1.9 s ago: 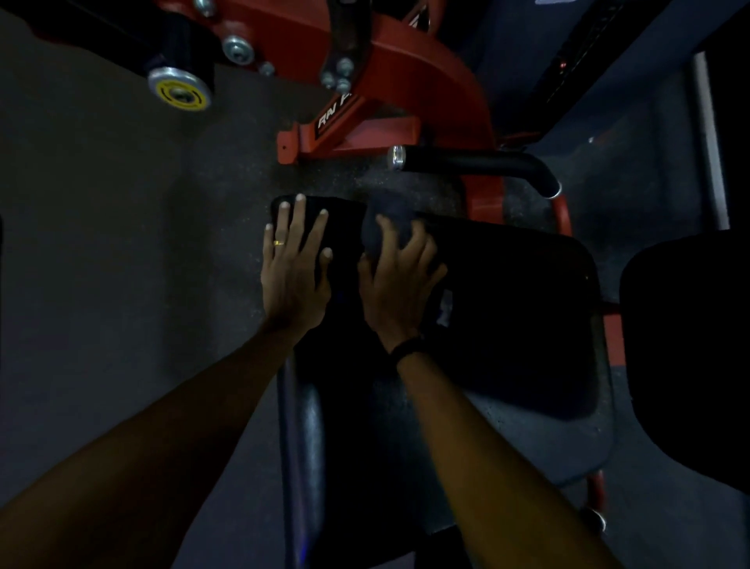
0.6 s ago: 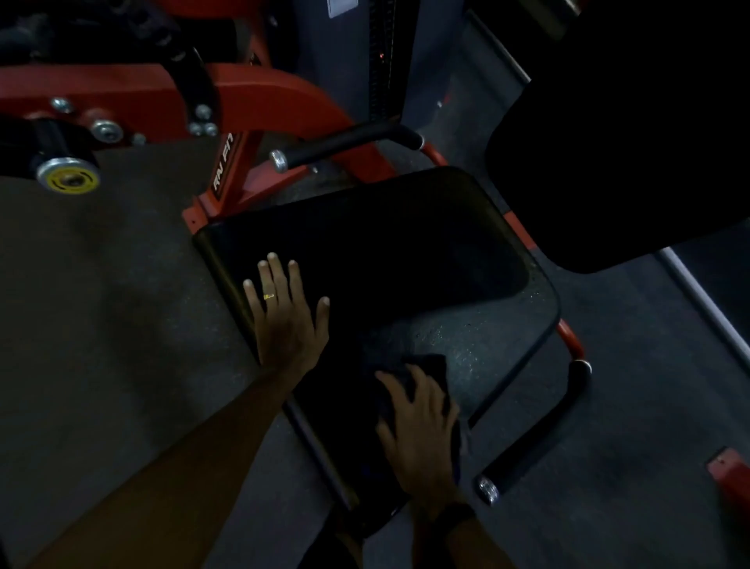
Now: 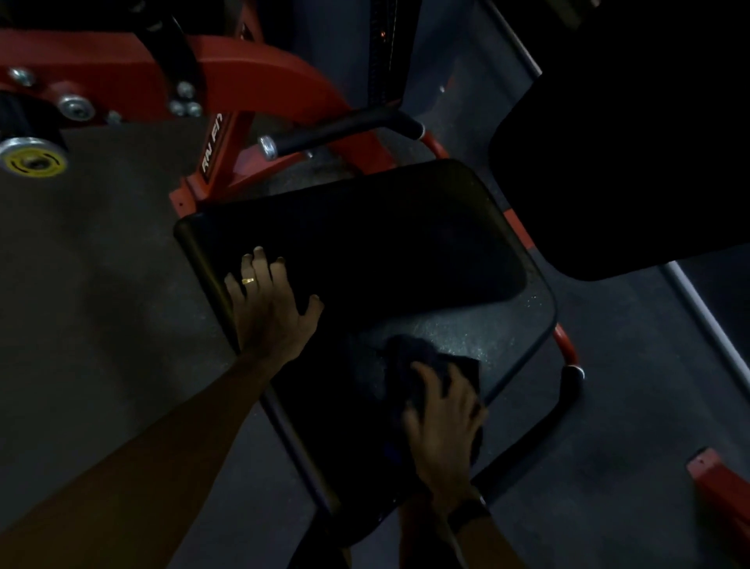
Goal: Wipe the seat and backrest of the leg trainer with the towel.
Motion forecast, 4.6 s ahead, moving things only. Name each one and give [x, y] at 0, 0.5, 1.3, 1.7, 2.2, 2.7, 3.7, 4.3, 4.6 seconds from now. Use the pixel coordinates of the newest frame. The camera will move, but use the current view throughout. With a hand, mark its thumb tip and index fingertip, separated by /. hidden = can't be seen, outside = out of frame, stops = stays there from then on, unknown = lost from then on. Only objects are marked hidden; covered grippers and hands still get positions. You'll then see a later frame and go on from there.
grey and blue towel: [429, 393] [403, 368] [417, 275] [358, 301] [333, 230] [383, 206] [483, 374] [498, 369] [441, 298]
left hand: [311, 298]/[274, 267] [289, 278]/[257, 251] [258, 268]/[208, 256] [257, 270]/[210, 257] [256, 268]/[208, 255] [284, 268]/[256, 241] [374, 279]/[355, 263] [381, 280]/[369, 246] [378, 280]/[370, 248]
right hand: [405, 406]/[420, 363] [368, 374]/[375, 332] [397, 278]/[402, 250] [328, 310]/[320, 270] [307, 236]/[312, 208] [355, 206]/[368, 180] [460, 369]/[477, 341] [475, 361]/[494, 335] [418, 288]/[437, 261]

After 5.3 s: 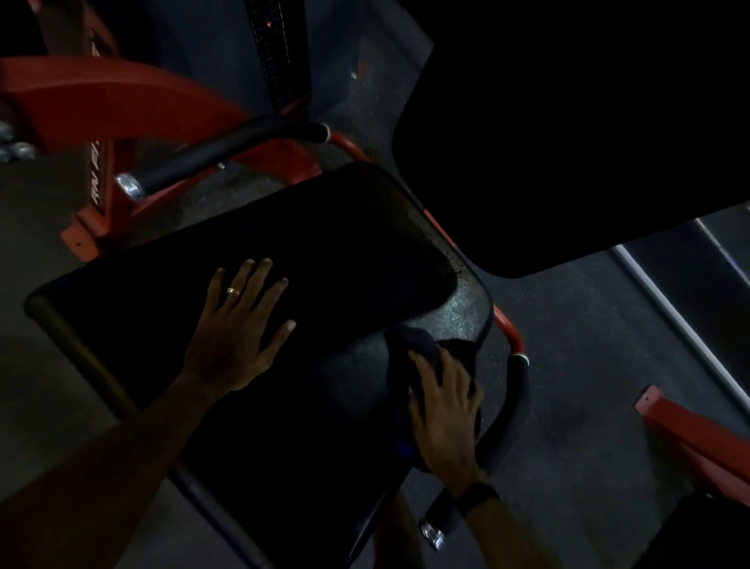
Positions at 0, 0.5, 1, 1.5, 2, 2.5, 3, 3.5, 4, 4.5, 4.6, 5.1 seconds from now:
grey and blue towel: [429, 393] [381, 337] [333, 258] [378, 220] [394, 243] [373, 254] [280, 197] [338, 175] [319, 186] [368, 174] [390, 191] [424, 244]
left hand: [291, 321]/[280, 282] [291, 320]/[279, 281] [286, 320]/[273, 290] [278, 321]/[277, 282] [274, 331]/[274, 283] [274, 329]/[268, 281] [274, 332]/[267, 282] [276, 333]/[267, 281] [278, 329]/[272, 283] [272, 328]/[264, 281] [273, 331]/[266, 285] [275, 332]/[270, 287]
right hand: [410, 390]/[416, 354] [354, 321]/[360, 289] [303, 245]/[312, 210] [348, 203]/[365, 180] [369, 225]/[382, 197] [351, 253]/[331, 223] [229, 206]/[243, 210] [307, 170]/[314, 176] [290, 181]/[285, 181] [349, 165]/[359, 149] [378, 185]/[390, 163] [400, 217]/[423, 199]

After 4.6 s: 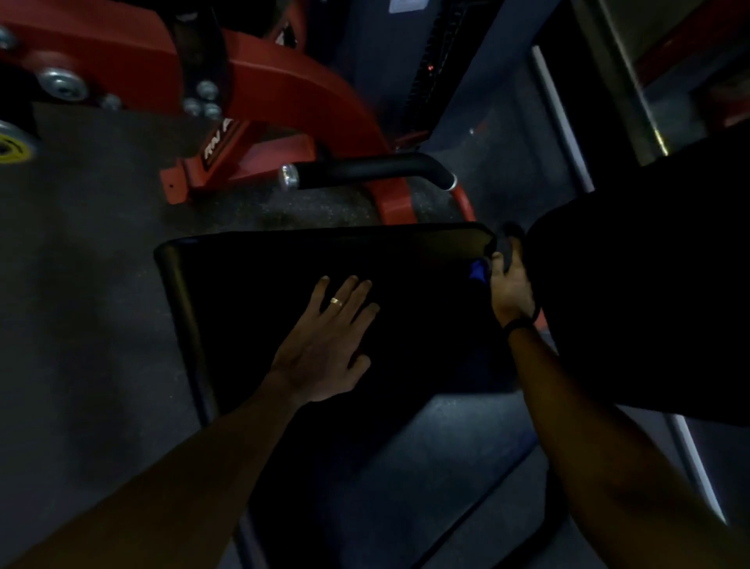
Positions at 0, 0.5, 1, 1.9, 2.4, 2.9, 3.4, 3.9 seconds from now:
grey and blue towel: [504, 264] [517, 327] [532, 412] [440, 517] [444, 520] [509, 450] [461, 343] [446, 257]
left hand: [360, 359]/[365, 310] [363, 363]/[369, 314] [370, 362]/[377, 317] [343, 447]/[356, 389] [344, 440]/[357, 384] [345, 443]/[357, 387] [348, 429]/[338, 369] [309, 391]/[275, 342]
right hand: [497, 255]/[513, 238] [506, 294]/[531, 283] [528, 391]/[564, 388] [437, 496]/[481, 490] [446, 499]/[483, 499] [521, 436]/[553, 440] [436, 316]/[463, 300] [420, 244]/[430, 224]

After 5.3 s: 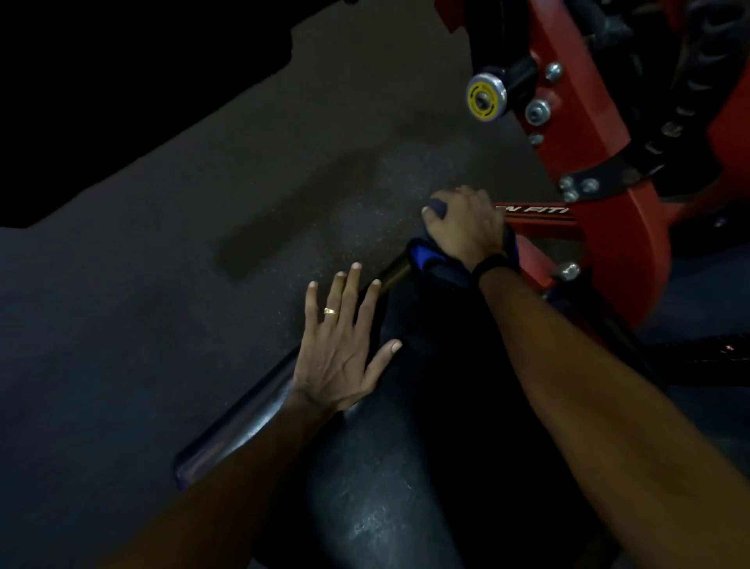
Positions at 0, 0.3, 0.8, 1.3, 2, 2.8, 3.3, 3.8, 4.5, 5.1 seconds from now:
grey and blue towel: [457, 241] [424, 261] [329, 366] [329, 543] [265, 503] outside outside outside hidden hidden
left hand: [394, 334]/[367, 281] [384, 316]/[356, 269] [168, 423]/[155, 378] [110, 558]/[99, 499] [170, 559]/[165, 494] outside/[317, 525] outside/[453, 525] [620, 422]/[630, 298] unknown
right hand: [426, 210]/[435, 201] [360, 258]/[375, 253] [252, 369]/[270, 354] outside [218, 559]/[182, 517] outside/[411, 529] outside unknown

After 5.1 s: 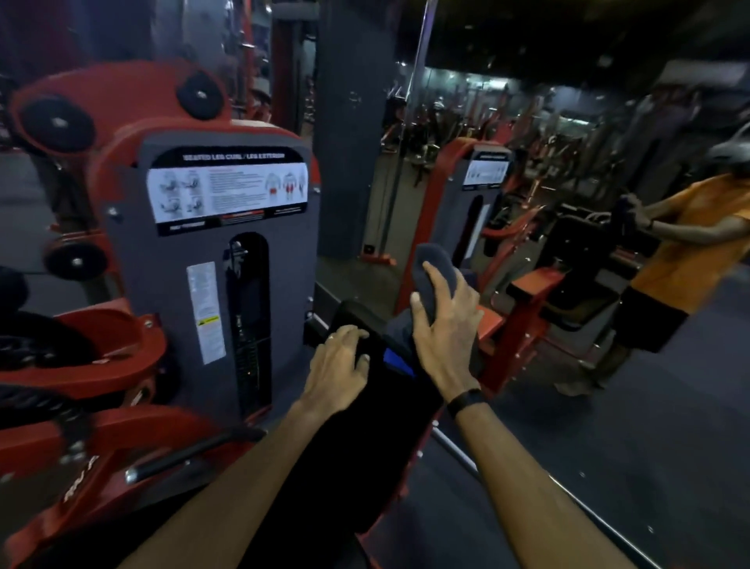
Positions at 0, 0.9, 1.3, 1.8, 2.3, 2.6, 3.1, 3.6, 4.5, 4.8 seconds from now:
grey and blue towel: [424, 314] [363, 319] [413, 360] [415, 356] [425, 380] [428, 375] [433, 390] [385, 481] [414, 431] [437, 402]
left hand: [363, 356]/[364, 334] [305, 337]/[308, 321] [315, 382]/[326, 353] [404, 316]/[406, 312] [416, 335]/[401, 345] [430, 340]/[408, 339] [440, 347]/[433, 343] [446, 377]/[441, 349] [446, 380]/[440, 356] [452, 384]/[451, 358]
right hand: [416, 296]/[430, 267] [334, 300]/[344, 288] [395, 346]/[408, 327] [421, 338]/[437, 329] [442, 367]/[458, 366] [443, 365]/[461, 365] [444, 393]/[451, 392] [408, 485]/[405, 480] [436, 432]/[437, 419] [456, 397]/[459, 387]

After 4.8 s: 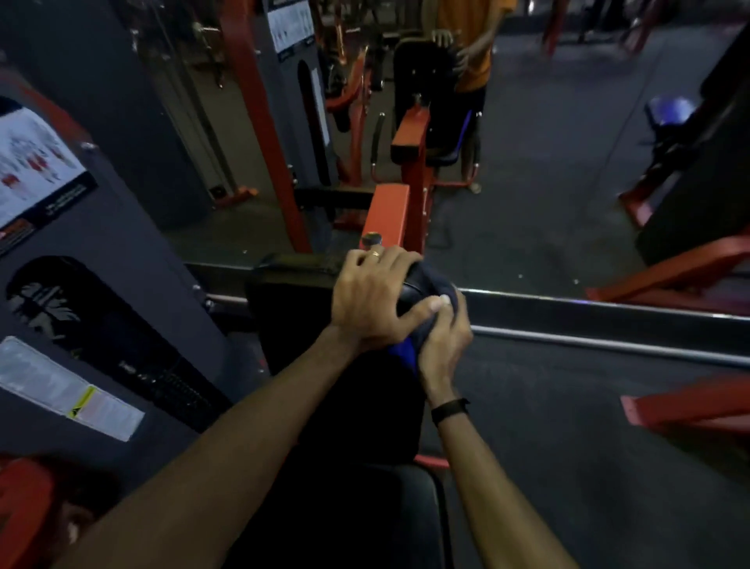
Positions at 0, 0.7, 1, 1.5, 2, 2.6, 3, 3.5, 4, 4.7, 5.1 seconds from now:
grey and blue towel: [428, 314] [317, 274] [262, 276] [289, 276] [267, 291] [270, 355] [276, 365] [284, 384] [294, 410] [297, 413] [269, 323]
left hand: [440, 289]/[414, 259] [250, 257]/[250, 238] [195, 246]/[216, 230] [327, 250]/[319, 246] [258, 248]/[262, 238] [240, 327]/[264, 323] [247, 344]/[269, 338] [259, 361]/[278, 356] [270, 394]/[288, 389] [278, 397]/[289, 394] [232, 307]/[233, 298]
right hand: [446, 297]/[438, 283] [255, 258]/[274, 248] [222, 250]/[233, 221] [345, 217]/[358, 245] [288, 239]/[331, 254] [242, 254]/[265, 267] [237, 271]/[262, 280] [234, 272]/[259, 280] [235, 269]/[268, 278] [239, 272]/[274, 279] [283, 242]/[295, 252]

